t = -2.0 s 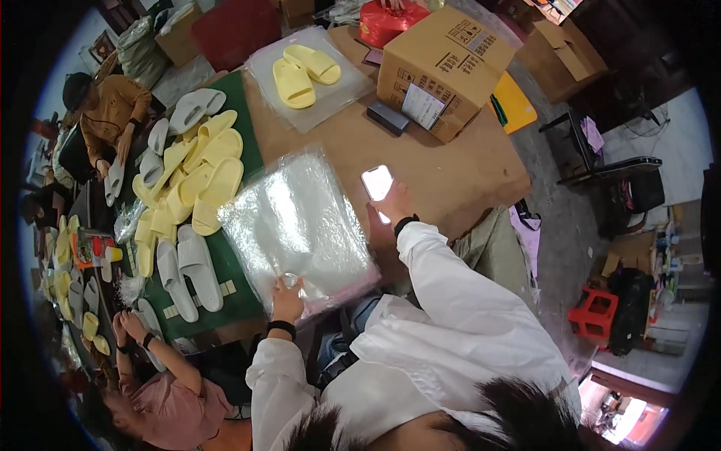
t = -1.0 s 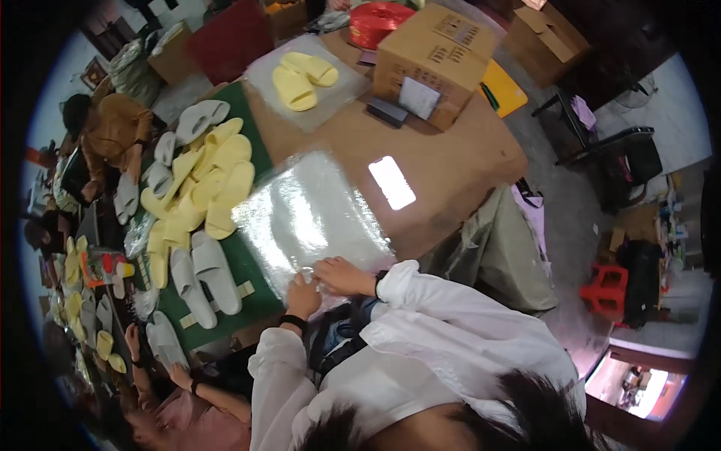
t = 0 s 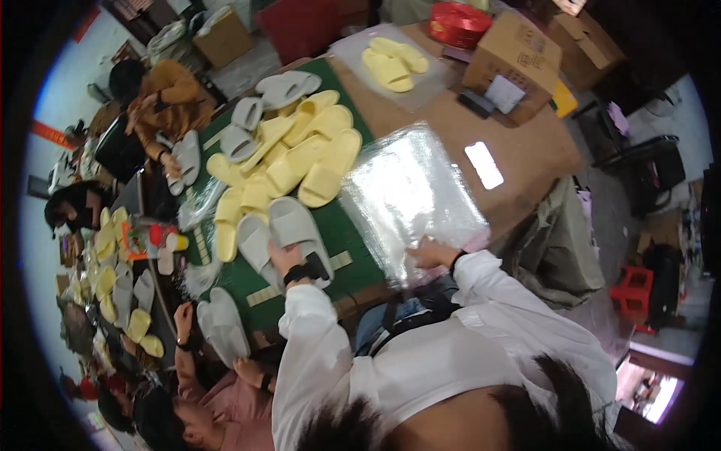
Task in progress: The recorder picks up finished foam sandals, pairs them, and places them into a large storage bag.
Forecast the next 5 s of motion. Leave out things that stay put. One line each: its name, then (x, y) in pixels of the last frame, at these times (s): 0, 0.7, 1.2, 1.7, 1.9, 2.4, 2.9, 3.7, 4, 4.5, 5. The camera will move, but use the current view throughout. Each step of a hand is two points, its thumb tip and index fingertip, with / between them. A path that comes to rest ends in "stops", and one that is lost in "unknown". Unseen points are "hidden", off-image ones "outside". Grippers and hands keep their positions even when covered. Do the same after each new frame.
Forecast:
pair of gray foam sandals: (282, 240) (398, 192) (412, 203) (403, 200) (402, 195) (465, 203) (477, 254) (460, 224) (449, 222) (423, 209) (414, 206)
clear plastic bag: (413, 203) (413, 203) (413, 203) (413, 203) (413, 203) (397, 199) (404, 195) (396, 185) (418, 182) (435, 199) (417, 201)
left hand: (287, 234)/(278, 232) (390, 189)/(380, 181) (435, 263)/(432, 257) (431, 280)/(431, 267) (428, 278)/(430, 264) (430, 261)/(428, 245) (422, 243)/(420, 223) (410, 221)/(406, 212) (433, 228)/(434, 215) (454, 257)/(459, 245) (411, 272)/(401, 247)
right hand: (418, 265)/(408, 249) (432, 259)/(421, 244) (442, 236)/(440, 231) (399, 212)/(399, 203) (402, 207)/(402, 198) (474, 205)/(467, 197) (491, 249)/(483, 247) (458, 236)/(457, 231) (447, 242)/(447, 234) (427, 237)/(428, 228) (418, 231)/(418, 208)

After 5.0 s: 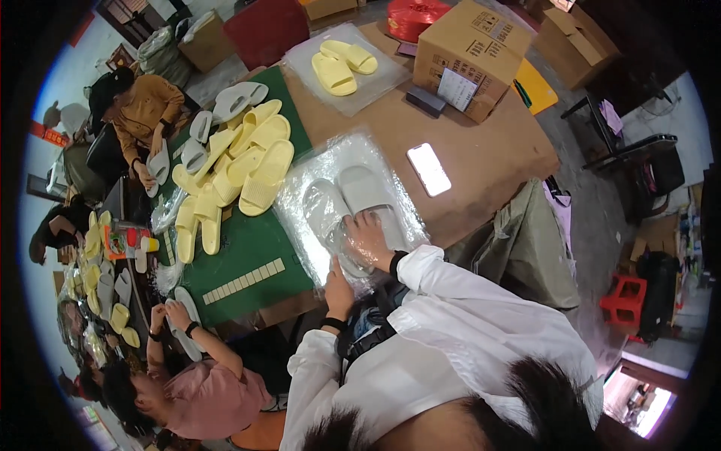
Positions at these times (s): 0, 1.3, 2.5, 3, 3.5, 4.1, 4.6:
pair of gray foam sandals: (349, 214) (357, 217) (341, 200) (395, 202) (449, 127) (494, 162) (498, 163)
clear plastic bag: (349, 210) (351, 210) (347, 207) (391, 201) (450, 132) (489, 163) (497, 166)
left hand: (345, 281)/(333, 257) (341, 276)/(333, 253) (340, 238)/(342, 234) (406, 235)/(411, 226) (374, 259)/(366, 246) (375, 270)/(369, 257) (376, 271)/(370, 258)
right hand: (350, 241)/(349, 217) (377, 264)/(387, 263) (371, 245)/(372, 243) (406, 209)/(393, 227) (460, 186)/(453, 182) (502, 189)/(499, 185) (508, 187)/(511, 179)

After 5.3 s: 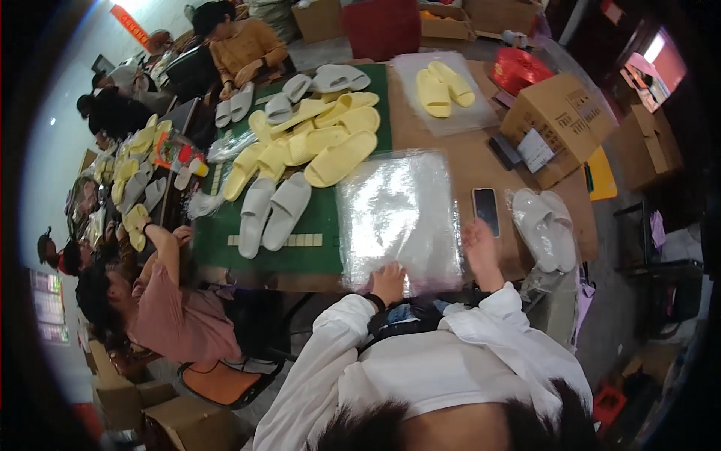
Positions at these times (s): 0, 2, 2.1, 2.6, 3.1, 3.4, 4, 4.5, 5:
pair of gray foam sandals: (274, 213) (292, 200) (266, 210) (283, 230) (328, 262) (352, 248) (428, 203) (430, 207) (419, 226)
left hand: (400, 289)/(402, 270) (288, 207)/(289, 204) (281, 199)/(285, 199) (265, 242)/(269, 237) (287, 277)/(294, 273) (306, 266)/(313, 262) (383, 227)/(383, 221) (387, 216)/(396, 213) (389, 284)/(390, 279)
right hand: (477, 227)/(473, 223) (401, 259)/(406, 246) (438, 253)/(449, 243) (474, 224)/(496, 215) (470, 220)/(493, 209) (469, 220)/(493, 207) (469, 219)/(491, 207) (430, 237)/(443, 214) (436, 236)/(446, 217)

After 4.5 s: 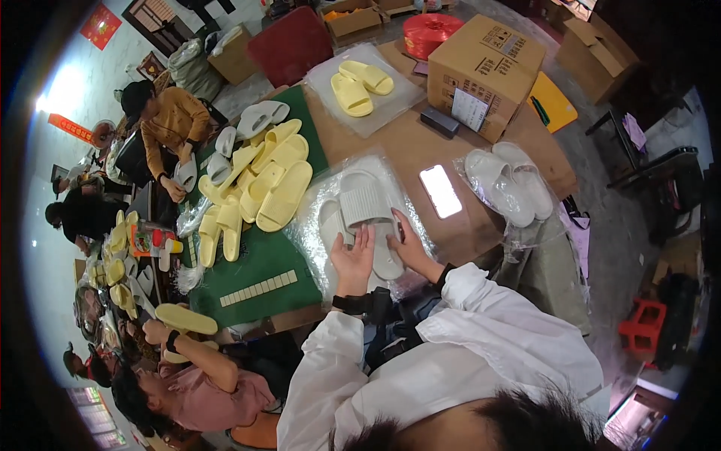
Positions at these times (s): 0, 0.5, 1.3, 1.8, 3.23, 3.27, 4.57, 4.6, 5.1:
pair of gray foam sandals: (360, 221) (365, 237) (369, 235) (367, 272) (397, 268) (396, 267) (367, 238) (362, 239) (374, 243)
clear plastic bag: (360, 225) (360, 225) (360, 225) (350, 229) (343, 252) (342, 252) (345, 233) (344, 234) (356, 233)
left hand: (338, 236)/(348, 229) (371, 295)/(371, 289) (369, 307)/(371, 296) (372, 301)/(373, 287) (375, 302)/(384, 283) (376, 303)/(386, 284) (369, 294)/(362, 270) (366, 295)/(361, 274) (356, 302)/(360, 284)
right hand: (388, 240)/(393, 212) (396, 234)/(399, 213) (360, 247)/(368, 238) (382, 275)/(380, 263) (410, 284)/(414, 277) (409, 283)/(413, 276) (373, 270)/(378, 260) (371, 277)/(376, 266) (381, 307)/(373, 284)

